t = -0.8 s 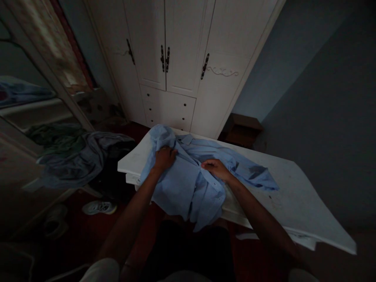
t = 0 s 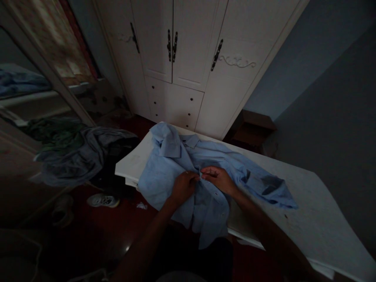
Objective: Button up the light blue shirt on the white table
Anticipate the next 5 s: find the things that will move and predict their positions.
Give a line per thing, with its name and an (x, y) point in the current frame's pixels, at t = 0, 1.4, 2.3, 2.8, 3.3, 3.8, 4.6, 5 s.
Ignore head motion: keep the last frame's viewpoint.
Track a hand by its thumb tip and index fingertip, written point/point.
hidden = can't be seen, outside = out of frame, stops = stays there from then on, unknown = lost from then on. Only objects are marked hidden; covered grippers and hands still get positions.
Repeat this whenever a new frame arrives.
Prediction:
left hand: (198, 178)/(202, 179) (197, 165)/(196, 164) (194, 162)/(195, 166) (196, 165)/(196, 167) (193, 165)/(195, 169) (193, 164)/(196, 167) (179, 159)/(179, 155) (195, 162)/(192, 157)
right hand: (202, 177)/(201, 172) (201, 162)/(199, 165) (196, 161)/(196, 165) (196, 162)/(194, 165) (197, 163)/(196, 165) (197, 162)/(197, 165) (207, 159)/(210, 162) (211, 168)/(214, 171)

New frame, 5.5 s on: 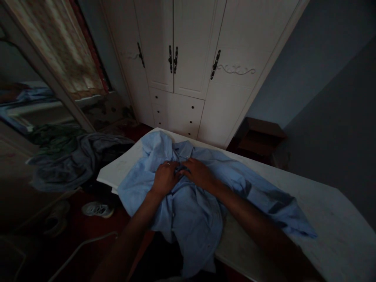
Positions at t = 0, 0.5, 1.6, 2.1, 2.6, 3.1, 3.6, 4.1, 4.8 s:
left hand: (180, 171)/(180, 166) (181, 170)/(178, 164) (180, 170)/(185, 169) (182, 170)/(186, 172) (181, 170)/(185, 171) (183, 170)/(184, 170) (167, 158)/(166, 156) (177, 164)/(173, 165) (179, 164)/(181, 162)
right hand: (181, 172)/(180, 169) (186, 165)/(185, 167) (184, 166)/(182, 167) (184, 167)/(182, 169) (184, 167)/(183, 169) (183, 166)/(184, 168) (191, 163)/(191, 166) (203, 164)/(199, 163) (183, 160)/(182, 162)

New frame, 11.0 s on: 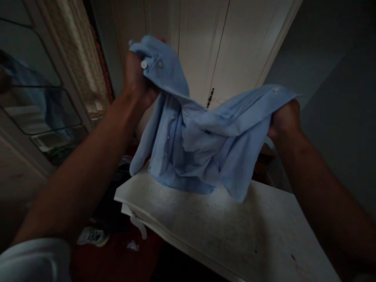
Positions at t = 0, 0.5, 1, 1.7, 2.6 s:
light blue button-up shirt: (200, 139) (226, 133) (187, 155) (181, 178) (170, 171)
left hand: (143, 47)/(168, 44) outside/(212, 17) (133, 118)/(138, 112) (151, 183)/(151, 166) unknown

